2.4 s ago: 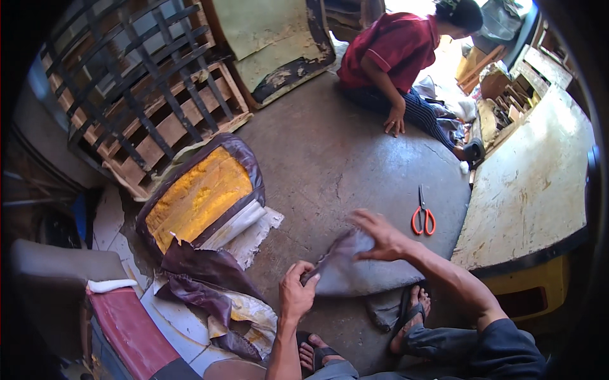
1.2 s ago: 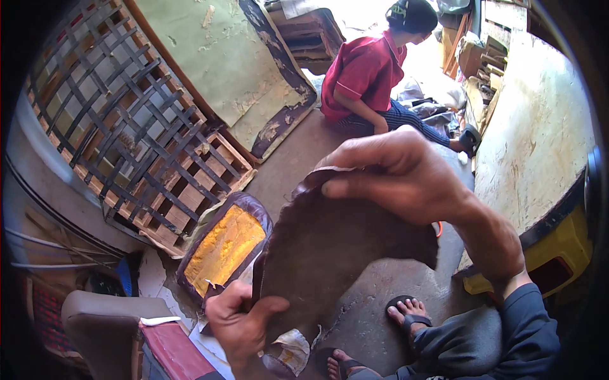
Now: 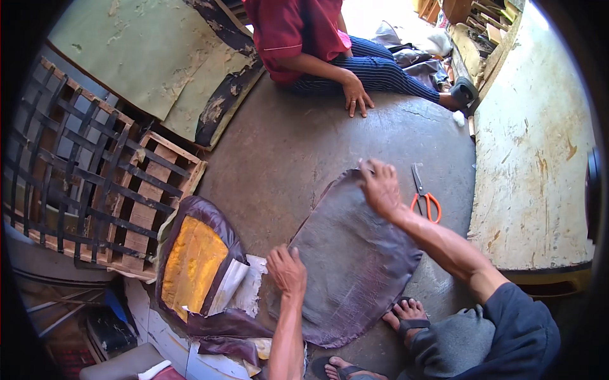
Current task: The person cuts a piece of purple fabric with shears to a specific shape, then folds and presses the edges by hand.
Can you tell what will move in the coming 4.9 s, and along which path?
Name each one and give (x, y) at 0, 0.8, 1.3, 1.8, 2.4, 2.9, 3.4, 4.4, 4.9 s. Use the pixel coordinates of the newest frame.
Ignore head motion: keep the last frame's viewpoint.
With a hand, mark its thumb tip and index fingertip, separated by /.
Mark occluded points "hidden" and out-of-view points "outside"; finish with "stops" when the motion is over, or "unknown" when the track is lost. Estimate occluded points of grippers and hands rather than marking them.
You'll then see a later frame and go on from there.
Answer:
left hand: (297, 245)/(287, 245) (312, 291)/(295, 275) (270, 291)/(270, 292) (274, 292)/(270, 294) (268, 286)/(265, 286) (302, 262)/(285, 250) unknown
right hand: (359, 185)/(357, 166) (369, 208)/(369, 184) (332, 216)/(324, 204) (306, 272)/(292, 255) (293, 250)/(294, 245) (297, 250)/(291, 245) (306, 223)/(319, 215) (314, 224)/(316, 218) (339, 186)/(346, 181)

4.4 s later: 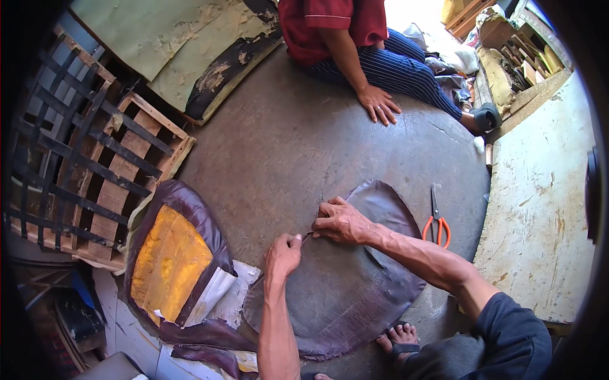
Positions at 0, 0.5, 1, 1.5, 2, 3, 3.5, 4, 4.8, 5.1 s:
purple-grey rounded fabric panel: (338, 277) (344, 274) (350, 268) (351, 267) (354, 285) (349, 287) (345, 290) (337, 264) (337, 261) (342, 267)
left hand: (300, 236)/(293, 239) (297, 236)/(292, 233) (315, 231)/(305, 221) (347, 236)/(334, 215) (356, 249)/(340, 228) (290, 318)/(273, 302) (251, 322)/(242, 319) (245, 299)/(239, 299) (261, 318)/(261, 319) (274, 323)/(274, 323)
right hand: (317, 235)/(320, 228) (350, 195)/(355, 189) (359, 177)/(363, 174) (362, 177)/(374, 172) (370, 193)/(375, 185) (367, 222)/(372, 194) (361, 257)/(363, 229) unknown

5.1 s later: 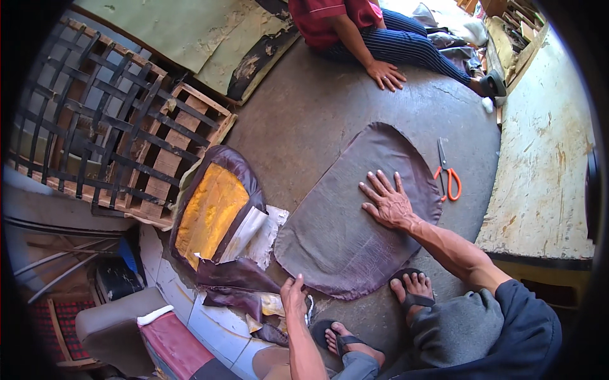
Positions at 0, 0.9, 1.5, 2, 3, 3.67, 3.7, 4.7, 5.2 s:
purple-grey rounded fabric panel: (359, 216) (355, 216) (352, 192) (354, 190) (358, 187) (342, 185) stops
orange-handled shears: (444, 169) (444, 169) (439, 169) (439, 177) (431, 273) (431, 258) (434, 256) (411, 248) (408, 258)
left hand: (298, 271)/(298, 272) (318, 284)/(315, 289) (340, 263)/(343, 263) (362, 260)/(363, 257) (400, 237)/(398, 236) (376, 239)/(378, 235) (377, 234)/(381, 230) (369, 244)/(375, 245) (369, 248)/(374, 250)
right hand: (366, 203)/(363, 182) (362, 206)/(361, 184) (442, 172)/(451, 164) (439, 192)/(449, 183) (430, 282)/(437, 281) (429, 266)/(437, 266) (430, 265)/(439, 264) (408, 256)/(417, 255) (405, 266)/(413, 263)

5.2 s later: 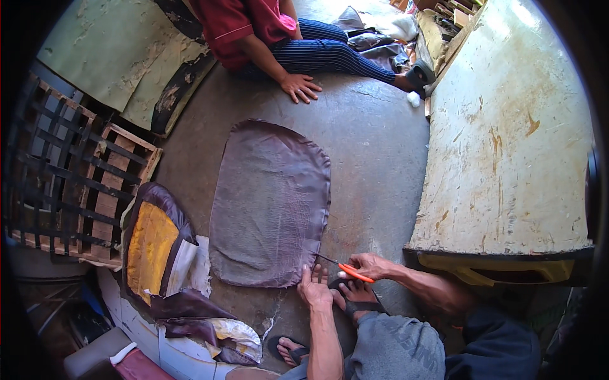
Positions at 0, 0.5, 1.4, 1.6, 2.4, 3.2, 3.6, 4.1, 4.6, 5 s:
purple-grey rounded fabric panel: (269, 204) (270, 204) (271, 204) (270, 203) (271, 204) (274, 204) (279, 202) (284, 201) stops
orange-handled shears: (343, 266) (344, 270) (345, 270) (347, 271) (344, 273) (346, 279) (357, 271) (366, 267) (366, 270) (366, 276)
left hand: (303, 262)/(309, 263) (309, 260)/(315, 264) (315, 260)/(315, 261) (311, 256)/(312, 257) (308, 266)/(306, 268) (316, 268)/(313, 268) (323, 261)/(320, 262) (328, 258)/(324, 260) (332, 258)/(330, 263) (339, 257)/(337, 262)
right hand: (339, 275)/(352, 269) (343, 276)/(356, 273) (343, 277)/(354, 275) (345, 277)/(353, 276) (341, 278)/(352, 277) (345, 286)/(358, 284) (355, 279)/(363, 277) (360, 274)/(368, 278) (361, 277)/(371, 282) (361, 281)/(372, 284)

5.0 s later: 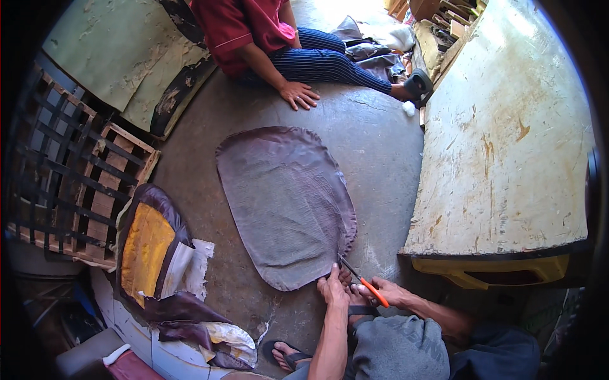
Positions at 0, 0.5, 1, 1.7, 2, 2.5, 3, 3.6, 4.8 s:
purple-grey rounded fabric panel: (286, 207) (289, 206) (293, 203) (299, 197) (299, 197) (298, 196) (299, 196) (301, 194) (304, 192)
orange-handled shears: (363, 280) (363, 278) (361, 281) (371, 269) (376, 273) (369, 265) (375, 274) (381, 271) (374, 282)
left hand: (336, 261)/(333, 267) (336, 261)/(335, 263) (333, 262)/(338, 271) (320, 268)/(319, 270) (320, 268)/(319, 272) (320, 267)/(319, 270) (347, 254)/(345, 252) (340, 263)/(338, 264) (343, 259)/(340, 264)
right hand: (358, 285)/(368, 288) (359, 286)/(374, 286) (359, 287)/(368, 290) (368, 272)/(373, 278) (373, 278)/(377, 283) (369, 267)/(368, 276) (372, 279)/(379, 285) (376, 275)/(386, 281) (370, 287)/(377, 291)

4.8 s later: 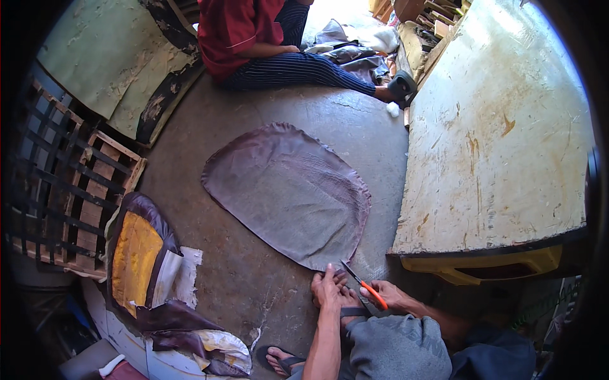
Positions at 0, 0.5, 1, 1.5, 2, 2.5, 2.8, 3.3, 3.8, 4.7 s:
purple-grey rounded fabric panel: (289, 197) (290, 197) (297, 195) (310, 193) (298, 196) (286, 201) (304, 199) (303, 202) (289, 211) (276, 218)
orange-handled shears: (364, 284) (361, 284) (365, 281) (373, 278) (364, 285) (358, 278) (368, 277) (393, 290) stops
left hand: (331, 263)/(329, 267) (337, 262)/(330, 267) (344, 259)/(337, 263) (344, 259)/(339, 264) (344, 258)/(339, 263) (333, 253)/(327, 256) (346, 253)/(339, 256) (269, 246)/(266, 247) (210, 257)/(209, 256) (236, 301)/(231, 303)
right hand: (360, 289)/(367, 293) (358, 287)/(361, 293) (361, 283)/(360, 291) (362, 281)/(361, 290) (357, 287)/(362, 296) (365, 281)/(371, 290) (366, 278)/(367, 287) (337, 298)/(347, 293) (320, 239)/(329, 216) (311, 212)/(308, 189)

